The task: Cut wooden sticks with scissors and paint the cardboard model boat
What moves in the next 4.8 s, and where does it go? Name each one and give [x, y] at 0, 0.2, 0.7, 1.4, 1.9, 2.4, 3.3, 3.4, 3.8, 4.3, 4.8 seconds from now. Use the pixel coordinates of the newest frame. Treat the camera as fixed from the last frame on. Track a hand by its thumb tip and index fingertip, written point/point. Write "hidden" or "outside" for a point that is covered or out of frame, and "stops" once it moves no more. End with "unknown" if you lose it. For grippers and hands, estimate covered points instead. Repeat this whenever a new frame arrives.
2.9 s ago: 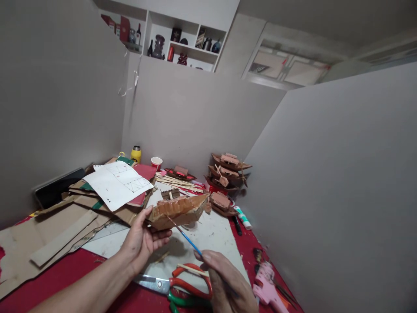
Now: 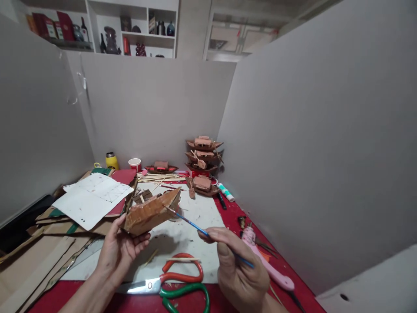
cardboard model boat: [151, 213] [151, 211] [147, 210] [147, 208] [144, 207] [144, 208] [146, 208] [146, 208] [146, 207] [144, 207] [148, 209]
blue paintbrush: [207, 235] [214, 232] [212, 240] [203, 241] [195, 239] [198, 229] [168, 243] [175, 240] [178, 244] [191, 228] [178, 232]
right hand: [216, 245]/[209, 237] [220, 243]/[215, 232] [216, 251]/[207, 241] [210, 252]/[202, 240] [203, 252]/[195, 244] [202, 242]/[196, 231] [182, 259]/[170, 250] [188, 253]/[177, 244] [192, 260]/[182, 252] [197, 245]/[191, 235] [189, 248]/[181, 238]

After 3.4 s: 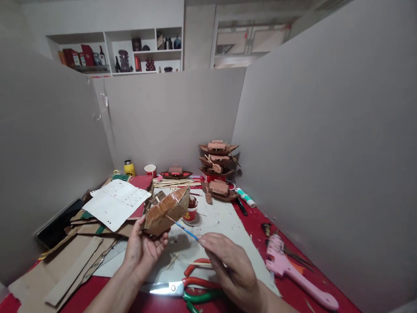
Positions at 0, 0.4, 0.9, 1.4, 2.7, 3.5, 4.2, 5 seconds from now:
blue paintbrush: [197, 240] [201, 244] [213, 229] [200, 233] [216, 218] [226, 224] [219, 242] [219, 238]
left hand: [148, 217]/[161, 219] [147, 217]/[157, 218] [145, 217]/[152, 216] [149, 218]/[153, 217] [143, 215]/[154, 214] [148, 216]/[158, 216] stops
right hand: [211, 254]/[201, 243] [215, 261]/[207, 251] [220, 247]/[214, 235] [212, 250]/[204, 238] [225, 232]/[218, 221] [233, 236]/[229, 224] [229, 253]/[223, 244] [225, 248]/[219, 238]

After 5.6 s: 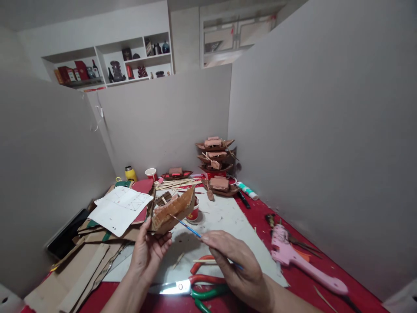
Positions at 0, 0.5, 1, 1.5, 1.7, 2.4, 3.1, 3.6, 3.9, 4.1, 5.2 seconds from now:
cardboard model boat: [172, 211] [163, 207] [176, 207] [175, 207] [176, 208] [179, 208] [183, 207] [178, 205] [183, 207] [176, 204] [184, 210]
blue paintbrush: [203, 238] [207, 235] [200, 245] [212, 231] [208, 247] [206, 245] [214, 242] [212, 228] stops
left hand: [153, 220]/[160, 221] [158, 220]/[162, 218] [167, 226]/[171, 224] [169, 229]/[171, 222] [169, 230]/[171, 223] [169, 230]/[170, 224] [169, 229]/[169, 227] [163, 225]/[166, 221] [166, 227]/[169, 224] [161, 224]/[164, 221] [166, 226]/[171, 224]
right hand: [213, 252]/[201, 242] [217, 248]/[207, 239] [213, 255]/[202, 244] [219, 245]/[209, 236] [218, 251]/[208, 241] [215, 253]/[204, 243] [220, 247]/[210, 238] [221, 230]/[212, 228] [219, 231]/[211, 232] [220, 231]/[212, 234] [222, 220]/[217, 236]

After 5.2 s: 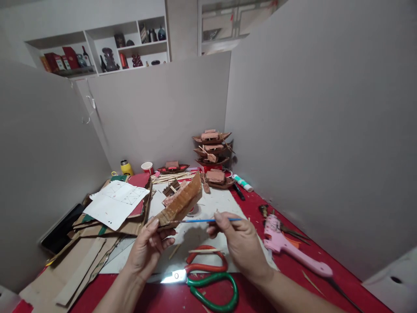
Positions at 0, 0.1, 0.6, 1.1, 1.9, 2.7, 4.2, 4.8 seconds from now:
cardboard model boat: [179, 203] [178, 202] [178, 202] [176, 201] [169, 200] [150, 189] [145, 192] [157, 199]
blue paintbrush: [206, 221] [208, 221] [210, 217] [207, 215] [200, 212] [215, 195] [206, 192] [204, 187]
left hand: [161, 219]/[166, 217] [160, 220]/[165, 217] [160, 220]/[164, 216] [158, 218]/[163, 217] [151, 215]/[162, 215] [127, 209]/[137, 204] [127, 207]/[140, 205] [141, 212]/[154, 211]
right hand: [217, 212]/[211, 227] [219, 213]/[212, 228] [219, 215]/[211, 220] [218, 218]/[210, 217] [214, 206]/[211, 218] [221, 194]/[218, 195] [208, 189]/[207, 187] [218, 189]/[216, 190]

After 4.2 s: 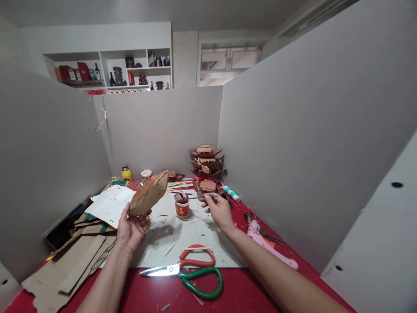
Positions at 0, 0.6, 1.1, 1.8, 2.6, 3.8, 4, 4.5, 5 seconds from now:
cardboard model boat: [149, 193] [158, 201] [163, 202] [163, 202] [163, 201] [163, 201] [162, 200] stops
blue paintbrush: [201, 197] [200, 192] [205, 193] [208, 194] [206, 197] [207, 199] [210, 195] stops
left hand: [132, 205]/[143, 204] [144, 211]/[155, 211] [149, 212]/[160, 213] [147, 212]/[159, 214] [147, 211]/[158, 213] [146, 210]/[157, 211] stops
right hand: [203, 194]/[202, 193] [211, 193]/[209, 194] [212, 193]/[211, 193] [213, 194]/[211, 194] [212, 196]/[208, 197] [212, 198]/[208, 197] [215, 196]/[212, 195] stops

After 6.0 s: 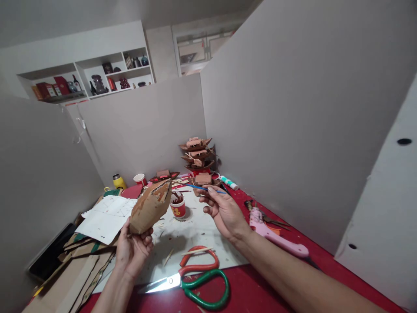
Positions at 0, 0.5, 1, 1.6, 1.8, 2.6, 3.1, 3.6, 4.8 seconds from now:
cardboard model boat: [150, 207] [149, 207] [149, 206] [149, 206] [150, 206] [149, 206] [152, 206] [150, 204] [140, 208]
blue paintbrush: [203, 189] [202, 191] [196, 195] [194, 195] [195, 195] [201, 190] [196, 197] [197, 197] [176, 220]
left hand: [133, 221]/[145, 222] [132, 221]/[144, 221] [132, 221]/[143, 222] [132, 222]/[144, 222] [132, 221]/[144, 222] [133, 221]/[145, 222] [134, 221]/[146, 220] [132, 221]/[145, 218] [147, 226]/[148, 220]
right hand: [207, 190]/[205, 188] [206, 190]/[205, 189] [204, 193]/[201, 193] [203, 192]/[200, 194] [203, 192]/[201, 194] [209, 188]/[206, 190] [202, 194]/[198, 194] [201, 197]/[196, 195] [180, 225]/[176, 224]

